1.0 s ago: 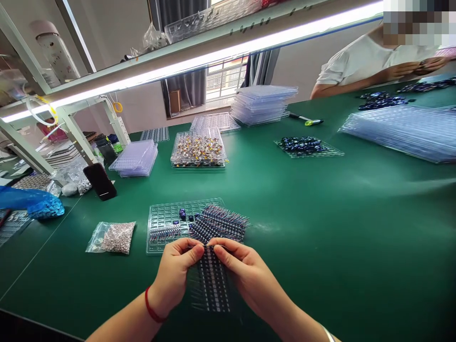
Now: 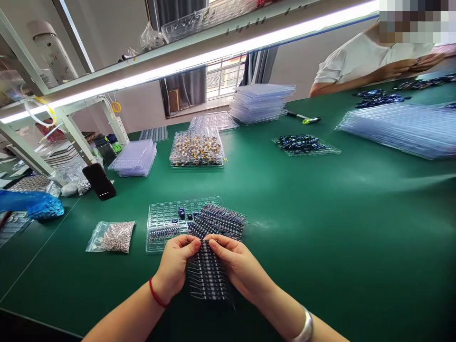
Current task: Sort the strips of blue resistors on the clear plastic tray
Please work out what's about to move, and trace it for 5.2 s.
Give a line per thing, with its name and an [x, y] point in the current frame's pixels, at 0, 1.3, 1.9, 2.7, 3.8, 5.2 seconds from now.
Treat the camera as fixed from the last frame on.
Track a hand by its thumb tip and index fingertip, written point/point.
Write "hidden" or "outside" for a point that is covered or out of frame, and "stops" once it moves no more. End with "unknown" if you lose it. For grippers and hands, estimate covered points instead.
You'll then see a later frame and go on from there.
blue resistor strip: [202, 269] [201, 255] [203, 256] [199, 241] [204, 244] [200, 235]
blue resistor strip: [214, 269] [213, 255] [215, 256] [212, 242] [216, 245] [211, 236]

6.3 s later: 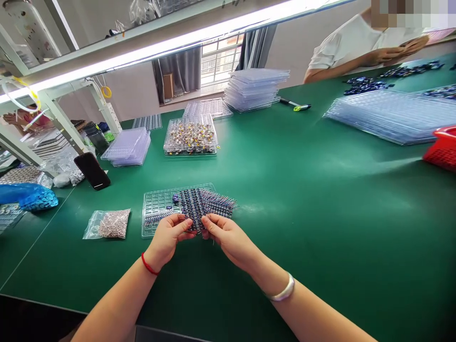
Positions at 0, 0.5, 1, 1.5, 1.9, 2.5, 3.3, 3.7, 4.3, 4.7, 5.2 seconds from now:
blue resistor strip: [189, 210] [188, 211] [183, 206] [202, 259] stops
blue resistor strip: [199, 210] [198, 211] [201, 207] [202, 227] [212, 235] [211, 235] [209, 234] [208, 233] [207, 233] stops
left hand: [195, 222]/[191, 223] [197, 224]/[191, 225] [191, 218]/[186, 219] [200, 235]/[197, 245] [208, 244]/[203, 256] [205, 243]/[201, 255] [203, 239]/[199, 250] [204, 239]/[201, 249] [204, 238]/[202, 248] [202, 237]/[199, 249] [202, 237]/[197, 249]
right hand: [201, 218]/[203, 229] [201, 221]/[202, 230] [203, 217]/[205, 229] [208, 224]/[207, 226] [226, 209]/[220, 212] [221, 214]/[218, 215] [217, 216]/[217, 221] [215, 218]/[215, 222] [211, 222]/[214, 228] [209, 224]/[213, 231] [206, 227]/[212, 236]

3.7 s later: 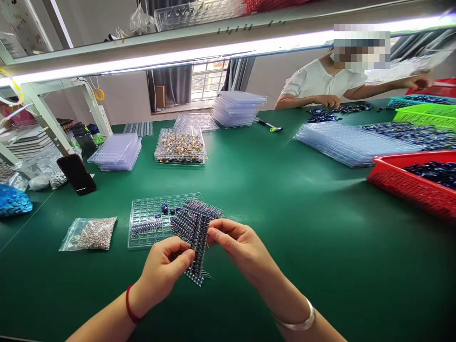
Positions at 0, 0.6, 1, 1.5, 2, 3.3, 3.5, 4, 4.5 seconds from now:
blue resistor strip: [200, 246] [199, 245] [198, 244] [197, 242] [197, 240] [194, 238] [192, 238] [191, 236] [189, 235]
left hand: [196, 252]/[192, 263] [196, 252]/[193, 262] [194, 250]/[191, 263] [194, 250]/[189, 263] [192, 249]/[188, 262] [190, 246]/[185, 257] [190, 246]/[185, 258] [189, 245]/[185, 255] [189, 244]/[186, 254]
right hand: [207, 231]/[207, 234] [204, 234]/[206, 240] [202, 237]/[204, 243] [199, 239]/[204, 249] [198, 242]/[202, 250] [194, 251]/[202, 255] [193, 252]/[200, 254] [194, 255]/[200, 254] [192, 258]/[198, 252]

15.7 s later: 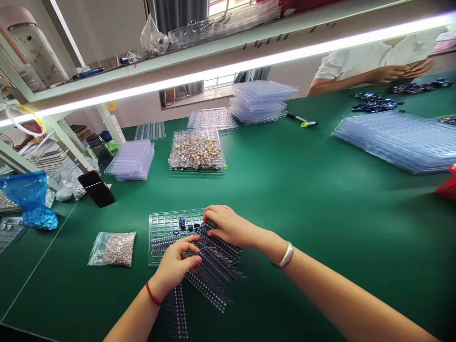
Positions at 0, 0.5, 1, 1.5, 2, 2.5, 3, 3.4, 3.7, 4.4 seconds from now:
bunch of blue resistor strips: [216, 263] [218, 279] [215, 278] [215, 278] [214, 277] [212, 280] [207, 285] [201, 275] [196, 277] [191, 287]
bunch of blue resistor strips: [220, 242] [220, 246] [219, 244] [220, 243] [221, 241] [221, 240] [222, 238] [220, 235] [220, 238] [216, 223]
left hand: [204, 259]/[199, 258] [202, 271]/[199, 270] [198, 277]/[197, 274] [195, 274]/[193, 269] [193, 275]/[192, 270] [186, 278]/[185, 270] [182, 285]/[179, 277] [180, 269]/[173, 259] [170, 275]/[165, 265] [167, 283]/[164, 272]
right hand: [212, 232]/[207, 227] [201, 230]/[196, 229] [206, 231]/[203, 228] [196, 228]/[195, 231] [205, 228]/[203, 228] [203, 225]/[197, 228] [222, 236]/[216, 223] [227, 241]/[228, 218] [225, 245]/[225, 229] [214, 225]/[221, 213]

